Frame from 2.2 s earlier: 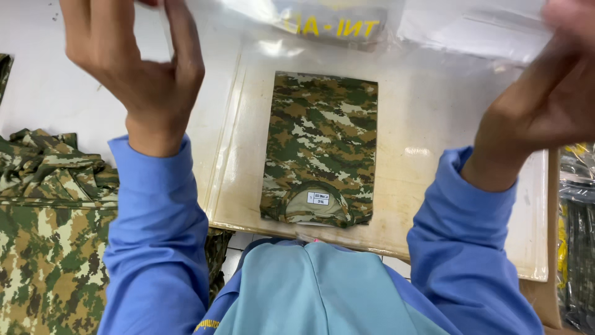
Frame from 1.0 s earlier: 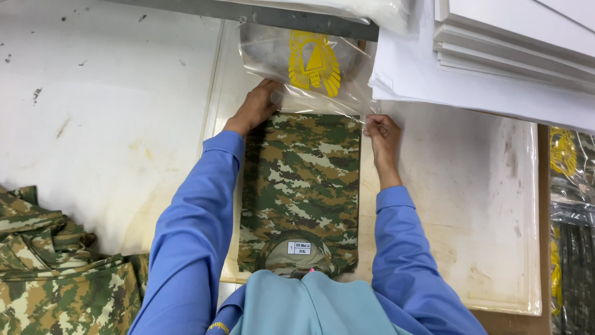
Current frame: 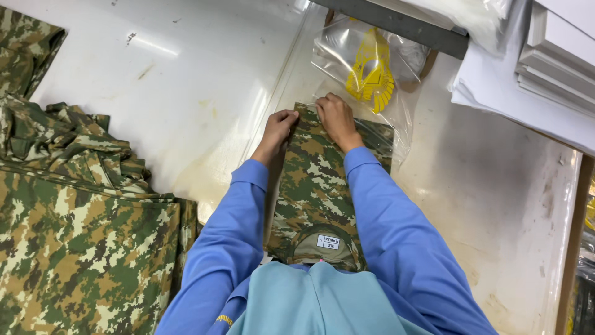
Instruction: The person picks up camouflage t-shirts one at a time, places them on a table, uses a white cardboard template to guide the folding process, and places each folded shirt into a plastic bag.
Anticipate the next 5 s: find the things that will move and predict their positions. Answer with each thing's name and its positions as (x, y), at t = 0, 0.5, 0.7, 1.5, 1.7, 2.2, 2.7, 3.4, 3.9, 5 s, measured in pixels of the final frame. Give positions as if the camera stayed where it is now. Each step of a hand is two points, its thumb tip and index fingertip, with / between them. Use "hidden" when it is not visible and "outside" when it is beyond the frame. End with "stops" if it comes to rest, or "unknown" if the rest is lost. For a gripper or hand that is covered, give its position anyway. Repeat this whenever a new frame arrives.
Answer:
folded camouflage t-shirt: (327, 189) (327, 189) (327, 189) (327, 189) (327, 189) (327, 189) (327, 189) (327, 189) (434, 190) outside
clear plastic bag with yellow emblem: (367, 79) (366, 79) (363, 83) (366, 105) (363, 106) (363, 102) (355, 136) (340, 193) (445, 204) outside
left hand: (302, 117)/(303, 119) (299, 120)/(295, 119) (303, 129)/(296, 125) (285, 160)/(286, 150) (324, 160)/(318, 135) (298, 153)/(303, 149) (285, 209)/(294, 203) (272, 285)/(278, 282) (389, 294)/(406, 293) outside/(525, 331)
right hand: (319, 111)/(318, 110) (299, 117)/(299, 119) (307, 139)/(301, 134) (405, 182)/(397, 176) (402, 170)/(398, 167) (404, 186)/(392, 179) (398, 237)/(384, 229) (369, 311)/(362, 300) outside outside

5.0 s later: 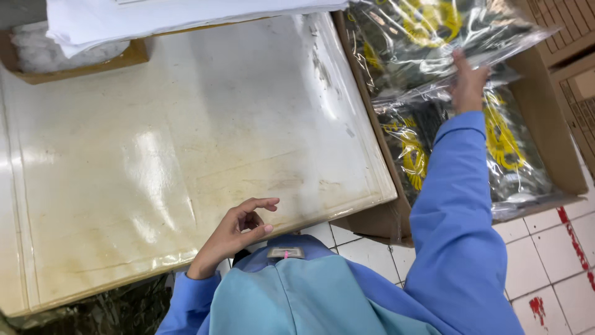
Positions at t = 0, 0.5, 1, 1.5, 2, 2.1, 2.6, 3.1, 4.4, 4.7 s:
folded camouflage t-shirt: (442, 33) (387, 50) hidden hidden hidden hidden hidden hidden hidden hidden
clear plastic bag with yellow emblem: (444, 37) (380, 57) stops
camouflage t-shirt: outside outside outside outside outside outside (91, 243) (176, 204) hidden (123, 181)
left hand: (272, 233)/(279, 207) (226, 248)/(223, 225) outside outside outside outside outside outside unknown
right hand: (453, 54)/(487, 72) (385, 100)/(402, 96) (258, 141)/(261, 124) outside outside outside (95, 160)/(114, 132) (288, 156)/(296, 138) unknown

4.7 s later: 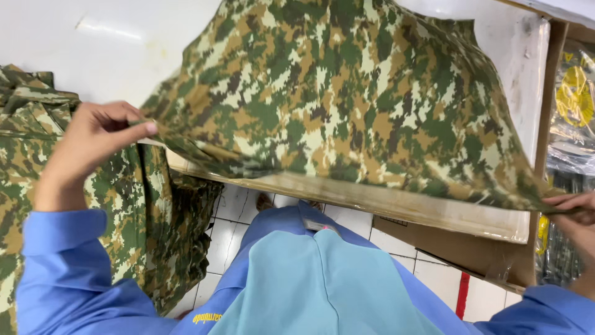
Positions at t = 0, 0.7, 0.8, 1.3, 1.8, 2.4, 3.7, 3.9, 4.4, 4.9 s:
camouflage t-shirt: (339, 102) (329, 146) (330, 143) (337, 126) (347, 114) (281, 102) stops
white cardboard template: hidden hidden hidden hidden outside outside outside (415, 58) (333, 149) (325, 138)
left hand: (153, 134)/(149, 140) (226, 131)/(216, 106) (232, 125)/(228, 103) (279, 62)/(277, 42) (297, 45)/(295, 16) (226, 154)/(202, 134) (280, 181)/(270, 156) (290, 166)/(305, 139) (272, 183)/(283, 163) (221, 90)/(220, 66)
right hand: (531, 222)/(544, 221) (423, 156)/(435, 138) (431, 147)/(447, 132) (443, 81)/(458, 72) (439, 57)/(450, 38) outside outside (343, 172)/(337, 166) (340, 88)/(339, 75) (325, 98)/(325, 95)

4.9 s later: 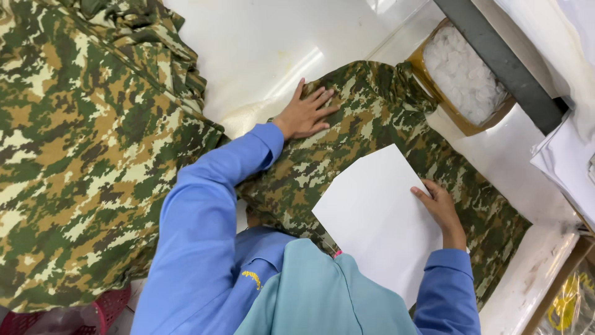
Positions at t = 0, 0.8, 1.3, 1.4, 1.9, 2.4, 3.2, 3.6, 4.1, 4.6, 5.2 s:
camouflage t-shirt: (390, 172) (390, 172) (390, 172) (390, 172) (390, 172) (384, 179) (416, 197) (421, 202) (419, 207) (420, 215) (403, 205)
white cardboard template: (381, 219) (332, 152) (332, 153) (332, 153) (335, 153) (344, 139) stops
left hand: (332, 130)/(342, 109) (269, 158)/(272, 145) (258, 152)/(255, 144) (258, 152)/(255, 144) (259, 150)/(255, 143) (251, 202)/(235, 190) (342, 135)/(350, 143) (291, 140)/(274, 108) (270, 158)/(270, 123) (365, 202)/(368, 197) (370, 198)/(375, 202)
right hand: (414, 194)/(411, 189) (366, 118)/(365, 111) (359, 115)/(357, 101) (359, 114)/(357, 101) (361, 116)/(360, 102) (369, 135)/(370, 115) (374, 206)/(373, 189) (368, 205)/(383, 191) (365, 218)/(373, 198) (434, 314)/(442, 308) (491, 310)/(489, 319)

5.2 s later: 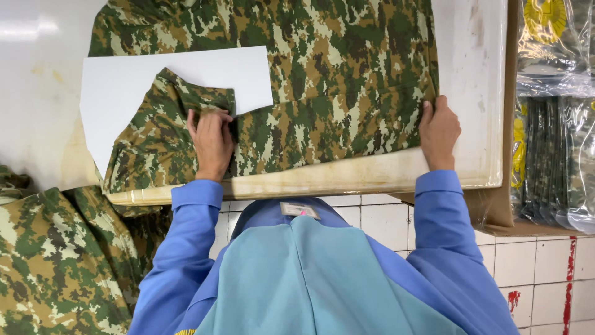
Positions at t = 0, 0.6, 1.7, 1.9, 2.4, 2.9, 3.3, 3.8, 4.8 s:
camouflage t-shirt: (279, 93) (273, 82) (270, 100) (282, 104) (277, 111) (293, 124) (275, 127) (255, 132) (244, 126)
left hand: (224, 126)/(230, 126) outside (216, 129)/(219, 116) (256, 109)/(262, 92) (270, 131)/(264, 113) (260, 159)/(264, 152) (175, 160)/(180, 150) (175, 147)/(168, 144) (131, 74)/(130, 72)
right hand: (428, 108)/(432, 117) (429, 17)/outside (427, 91)/(420, 86) (436, 93)/(428, 89) (417, 92)/(436, 99) (407, 95)/(417, 82) (281, 135)/(272, 134) (180, 136)/(179, 121) (174, 143)/(162, 134)

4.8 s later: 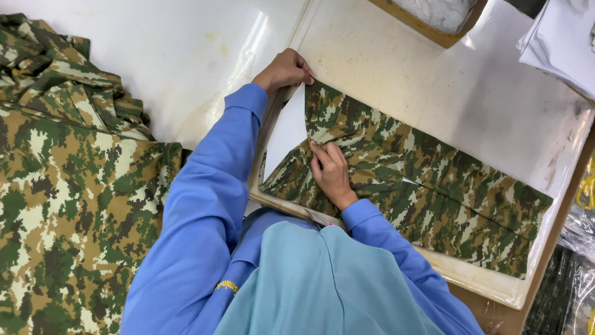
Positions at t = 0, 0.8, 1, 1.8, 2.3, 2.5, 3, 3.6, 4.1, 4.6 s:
camouflage t-shirt: (404, 181) (414, 194) (418, 194) (427, 177) (423, 165) (422, 163) (412, 170) (393, 187) (389, 192) (391, 186)
small clear plastic clip: hidden hidden hidden hidden hidden hidden (348, 96) (314, 131) (301, 133) (306, 127)
left hand: (311, 85)/(312, 84) (305, 149)/(303, 151) (310, 151)/(306, 156) (318, 139)/(316, 142) (316, 135)/(315, 138) (317, 132)/(315, 136) (314, 133)/(312, 132) (308, 144)/(307, 133) (307, 144)/(303, 142) (302, 144)/(304, 139)
right hand: (317, 158)/(313, 147) (325, 161)/(317, 151) (326, 162)/(318, 151) (361, 185)/(346, 174) (432, 6)/outside (432, 11)/outside (357, 101)/(343, 94) (323, 133)/(314, 132) (307, 135)/(302, 143) (310, 126)/(305, 141)

